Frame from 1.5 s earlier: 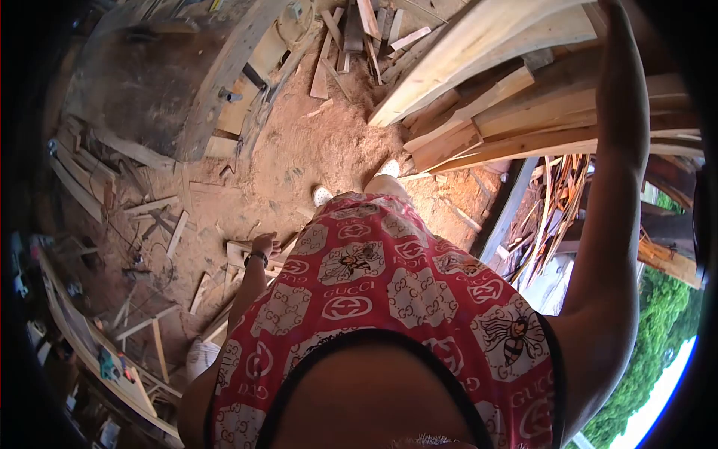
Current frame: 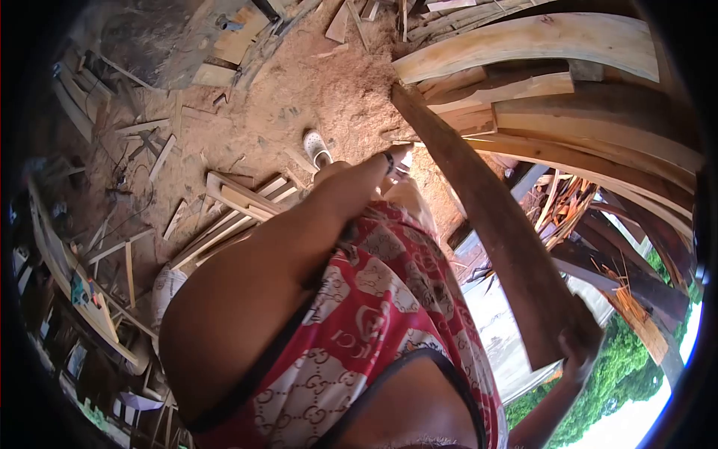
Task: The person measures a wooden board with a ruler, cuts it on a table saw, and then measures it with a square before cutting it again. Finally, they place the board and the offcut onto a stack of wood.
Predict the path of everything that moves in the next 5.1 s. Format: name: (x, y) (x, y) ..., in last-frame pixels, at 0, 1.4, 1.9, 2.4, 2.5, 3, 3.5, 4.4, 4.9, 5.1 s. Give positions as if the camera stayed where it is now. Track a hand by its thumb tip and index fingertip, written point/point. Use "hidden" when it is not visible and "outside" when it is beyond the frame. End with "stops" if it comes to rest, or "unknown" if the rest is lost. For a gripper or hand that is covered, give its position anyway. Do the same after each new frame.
long wooden board: (497, 219) (450, 84) (372, 62) (280, 6) outside outside outside outside outside outside
left hand: (415, 139)/(405, 154) (453, 89)/(469, 93) (362, 53)/(385, 51) (294, 22)/(323, 19) (289, 18)/(314, 17) outside outside outside outside outside
right hand: (565, 332)/(579, 298) (534, 258)/(523, 249) (505, 178)/(487, 176) (453, 108)/(436, 116) (445, 100)/(429, 109) (458, 99)/(440, 107) (465, 87)/(449, 102) (444, 58)/(427, 70) (438, 58)/(422, 69) (431, 53)/(415, 65)

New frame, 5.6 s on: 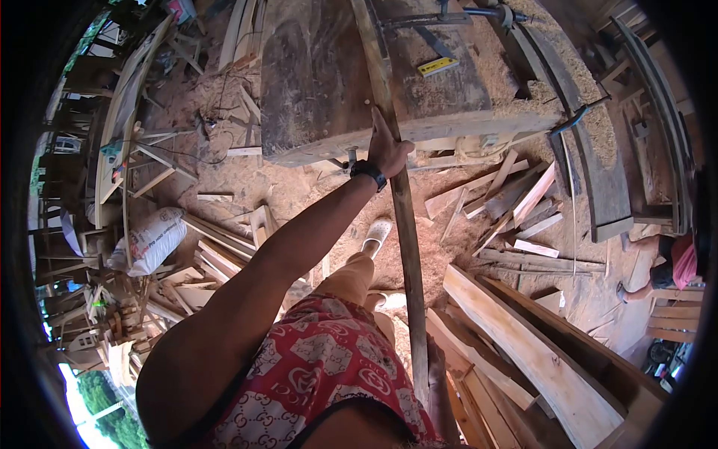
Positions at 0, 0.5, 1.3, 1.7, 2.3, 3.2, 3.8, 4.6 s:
long wooden board: (398, 171) (395, 152) (388, 118) (387, 104) (387, 95) (381, 115) (372, 103) (362, 67)
left hand: (408, 142)/(369, 106) (406, 122)/(370, 90) (397, 86)/(363, 61) (394, 69)/(359, 50) unknown
right hand: (434, 334)/(420, 328) (434, 317)/(418, 313) (431, 280)/(416, 279) (430, 262)/(411, 268) (433, 243)/(410, 251) (435, 323)/(429, 306) (420, 301)/(419, 283) (420, 264)/(419, 248)

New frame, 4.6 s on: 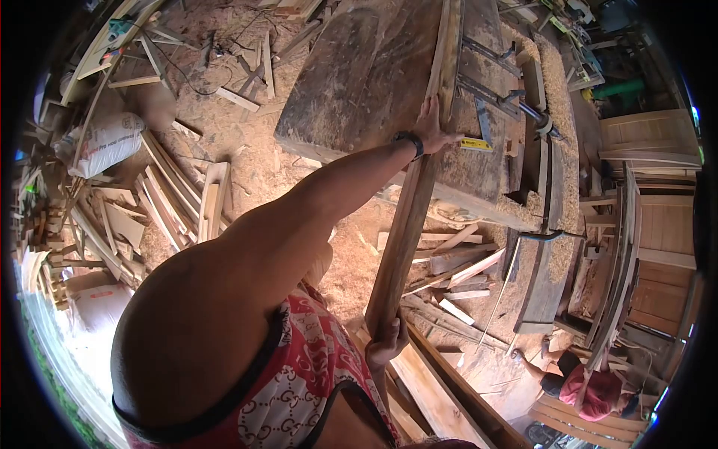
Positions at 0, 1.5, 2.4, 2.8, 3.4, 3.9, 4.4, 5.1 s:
long wooden board: (435, 123) (455, 126) (459, 94) (455, 63) (449, 49) (449, 35) stops
left hand: (461, 135)/(430, 93) (453, 175)/(436, 123) (454, 124)/(443, 79) (457, 100)/(444, 58) (452, 118)/(438, 79) (458, 92)/(443, 59) (372, 67)/(354, 48) (319, 75)/(296, 76)
right hand: (400, 318)/(397, 300) (400, 260)/(426, 250) (416, 204)/(438, 193) (423, 174)/(439, 165) (430, 149)/(439, 145) (437, 118)/(445, 116) (441, 101)/(446, 105) (442, 76)/(452, 81)

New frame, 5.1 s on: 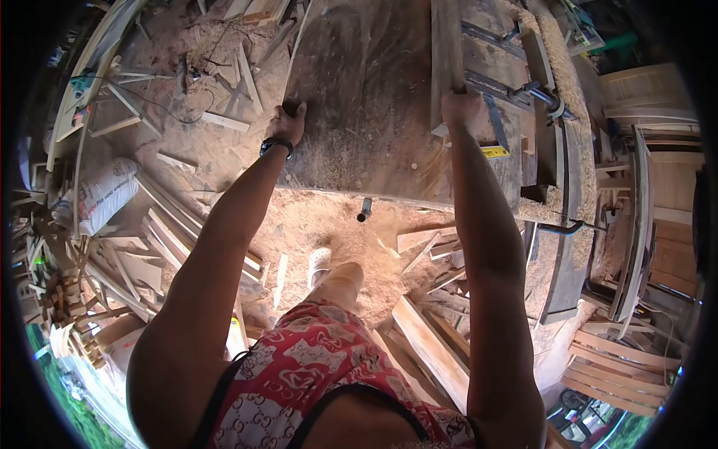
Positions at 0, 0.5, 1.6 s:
long wooden board: (448, 34) (438, 20) (437, 4)
right hand: (451, 87)/(462, 89) (449, 66)/(465, 68) (459, 34)/(467, 41)

